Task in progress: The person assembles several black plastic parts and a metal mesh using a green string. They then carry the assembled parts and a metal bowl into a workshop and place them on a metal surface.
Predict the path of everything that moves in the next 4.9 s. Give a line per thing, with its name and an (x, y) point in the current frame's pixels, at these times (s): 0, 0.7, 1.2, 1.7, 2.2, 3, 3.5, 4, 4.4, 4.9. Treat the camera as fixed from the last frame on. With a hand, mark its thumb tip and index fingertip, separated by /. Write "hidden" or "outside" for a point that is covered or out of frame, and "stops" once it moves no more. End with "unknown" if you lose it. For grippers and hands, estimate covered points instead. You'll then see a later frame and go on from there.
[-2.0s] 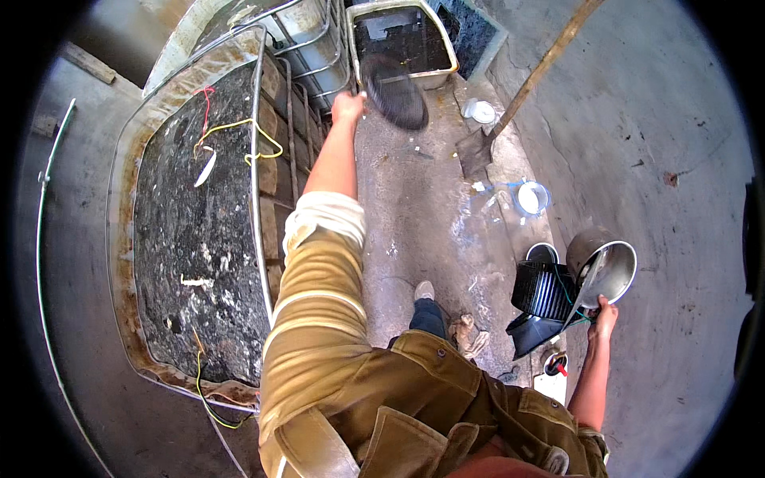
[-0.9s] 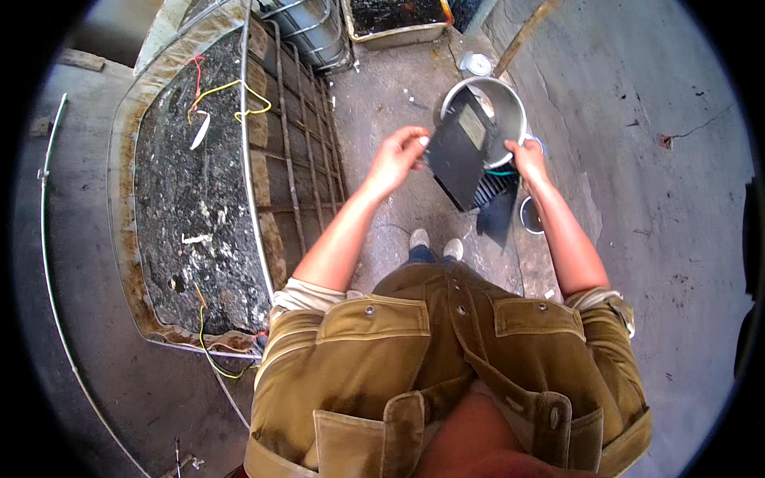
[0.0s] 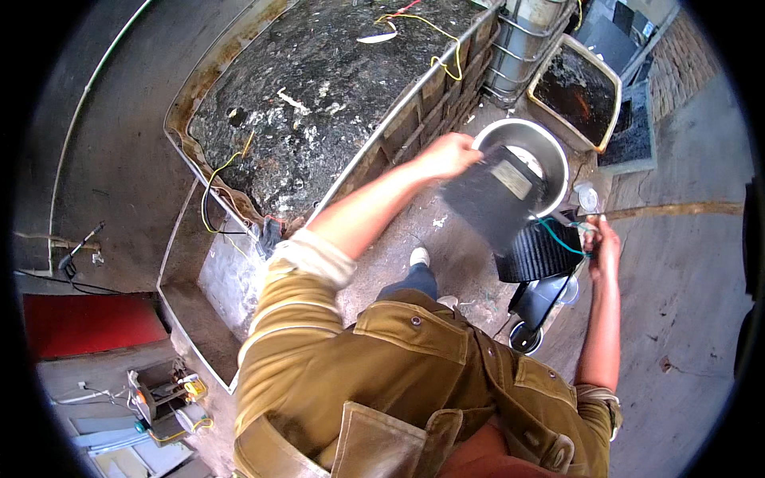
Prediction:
metal pot: (522, 165) (236, 130) (201, 213) (217, 254) (216, 236) (218, 216) (221, 209) (268, 163) (276, 164) (291, 175)
flat black panel with label: (495, 196) (228, 176) (212, 261) (237, 293) (233, 276) (232, 258) (233, 253) (270, 198) (274, 193) (297, 189)
black plastic fan parts tied with green string: (538, 269) outside (299, 40) (296, 109) (300, 135) hidden hidden hidden hidden hidden
left hand: (480, 156)/(476, 157) (198, 168)/(207, 169) (185, 256)/(195, 256) (208, 298)/(215, 298) (203, 278)/(210, 278) (201, 258)/(208, 260) (202, 249)/(209, 250) (240, 190)/(243, 202) (248, 182)/(247, 189) (266, 177)/(265, 182)

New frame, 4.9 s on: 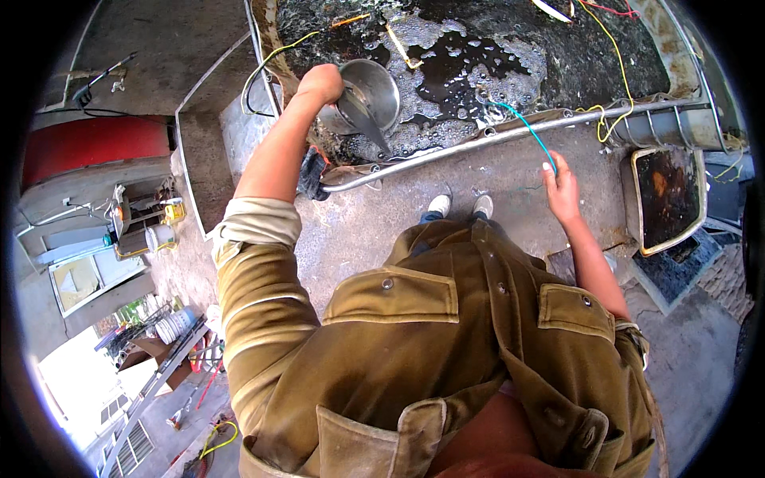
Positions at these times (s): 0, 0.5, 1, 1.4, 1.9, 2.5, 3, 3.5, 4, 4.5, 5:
metal pot: (363, 98) (387, 93) (389, 94) (401, 93) (404, 54) (587, 290) (494, 363) (448, 361) (450, 351) stops
flat black panel with label: (362, 117) (391, 106) (396, 102) (408, 92) (407, 44) (561, 326) (472, 376) (434, 366) (438, 358) stops
left hand: (334, 87)/(331, 91) (364, 78)/(364, 80) (375, 79)/(374, 84) (384, 75)/(378, 83) (361, 36)/(359, 47) (581, 218)/(576, 219) (501, 334)/(497, 334) (454, 343)/(452, 343) (448, 336)/(448, 336) (449, 318)/(454, 312) (433, 361)/(433, 363)
right hand: (546, 164)/(548, 155) (411, 142)/(423, 132) (417, 132)/(427, 129) (432, 118)/(442, 117) (467, 77)/(483, 68) (536, 377)/(565, 398) (376, 378)/(378, 380) (307, 310)/(307, 305) (297, 265)/(296, 259) (308, 276)/(308, 271) (342, 339)/(342, 338)

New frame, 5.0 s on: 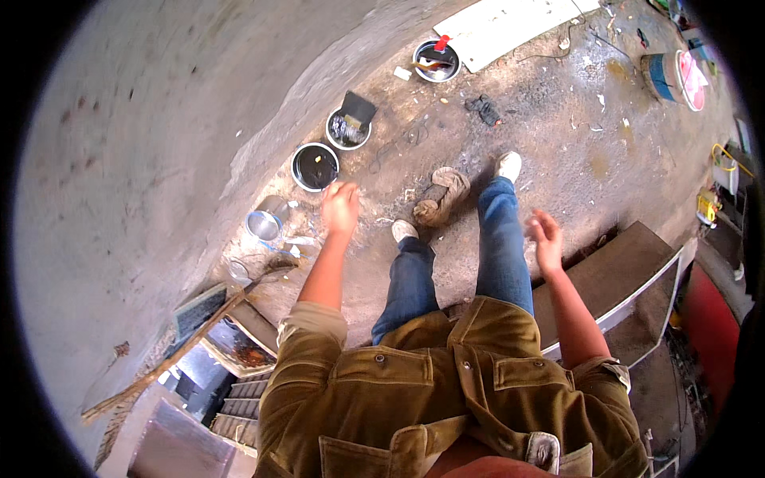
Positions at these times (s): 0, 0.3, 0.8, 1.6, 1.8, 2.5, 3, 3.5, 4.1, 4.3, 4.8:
square black plastic cover: (436, 57) (436, 57) (438, 60) (470, 121) (470, 126) (438, 60) (443, 63) (434, 61) stops
left hand: (355, 194)/(354, 187) (424, 92)/(425, 85) (432, 64)/(432, 61) (451, 122)/(461, 119) (454, 118)/(466, 111) (435, 64)/(436, 61) (449, 62)/(448, 61) (364, 187)/(360, 185) (320, 183)/(317, 185) (306, 196)/(306, 197) (303, 198)/(306, 198)
right hand: (535, 221)/(534, 212) (510, 165)/(508, 160) (489, 145)/(486, 144) (484, 128)/(485, 131) (483, 131)/(487, 139) (477, 136)/(488, 125) (472, 143)/(479, 133) (457, 151)/(460, 143) (445, 158)/(447, 151) stops

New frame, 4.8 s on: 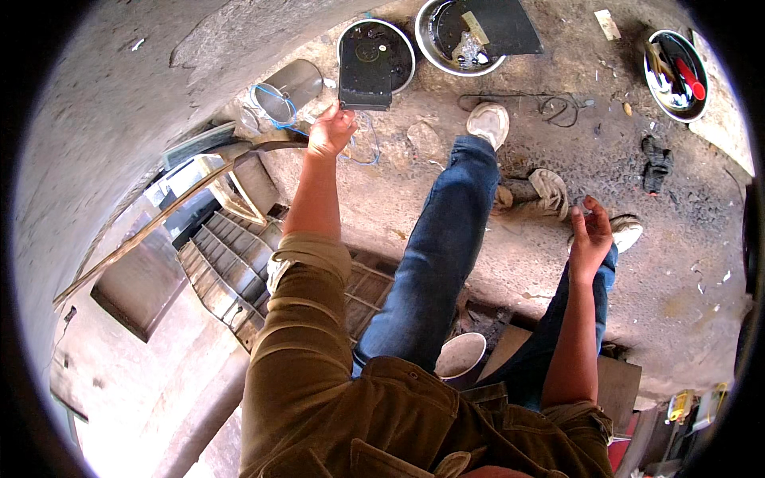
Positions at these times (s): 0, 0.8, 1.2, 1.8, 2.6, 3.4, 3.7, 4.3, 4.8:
rectangular black plastic box: (365, 74) (340, 56) (370, 56) (380, 56) (385, 67) (375, 60) (376, 55) hidden hidden
left hand: (334, 101)/(340, 102) (359, 68)/(359, 73) (383, 89)/(379, 88) (399, 81)/(393, 77) (374, 51)/(377, 48) (364, 46)/(364, 41) (333, 100)/(325, 89) (282, 214)/(271, 195) unknown
right hand: (576, 209)/(586, 200) (574, 211)/(585, 202) (575, 212)/(585, 203) (578, 216)/(588, 206) (571, 213)/(582, 206) (573, 216)/(583, 207) (578, 220)/(589, 212) (605, 448)/(608, 429) outside

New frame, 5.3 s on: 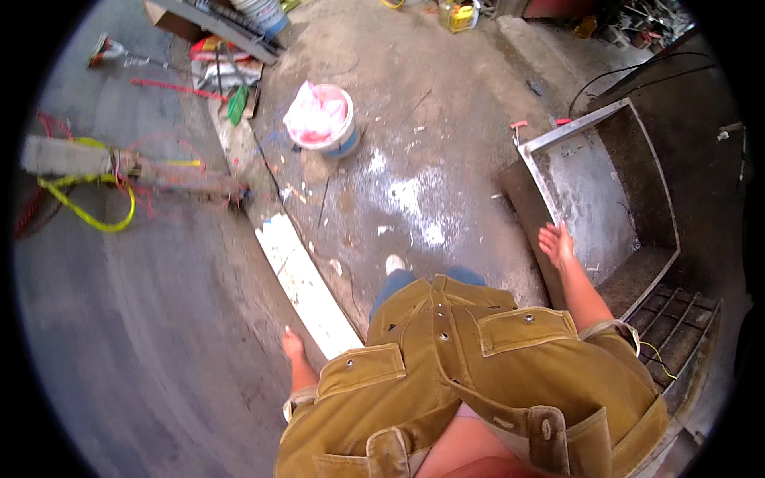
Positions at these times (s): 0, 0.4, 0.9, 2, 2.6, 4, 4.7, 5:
left hand: (288, 327)/(295, 333) (345, 79)/(347, 84) (396, 3)/(397, 11) (449, 17)/(450, 23) outside (679, 69)/(678, 74) (700, 138)/(702, 149) (700, 145)/(702, 154)
right hand: (561, 221)/(544, 224) (578, 204)/(564, 209) (556, 53)/(547, 58) (519, 44)/(511, 50) (542, 80)/(537, 86) (699, 118)/(698, 126) unknown

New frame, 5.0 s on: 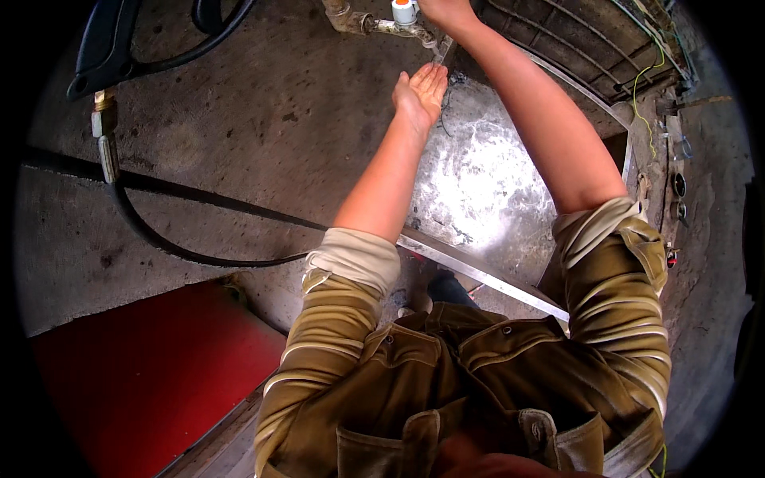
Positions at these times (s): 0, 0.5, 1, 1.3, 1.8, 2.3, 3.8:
left hand: (400, 74)/(430, 67) (471, 85)/(453, 77) (486, 79)/(470, 68) (468, 84)/(463, 75) (462, 95)/(460, 91) (463, 101)/(459, 99) (460, 122)/(462, 97)
right hand: outside (485, 85)/(449, 78) (500, 92)/(463, 84) (505, 96)/(463, 90) (505, 105)/(460, 91) (500, 116)/(457, 108) (512, 111)/(454, 99)

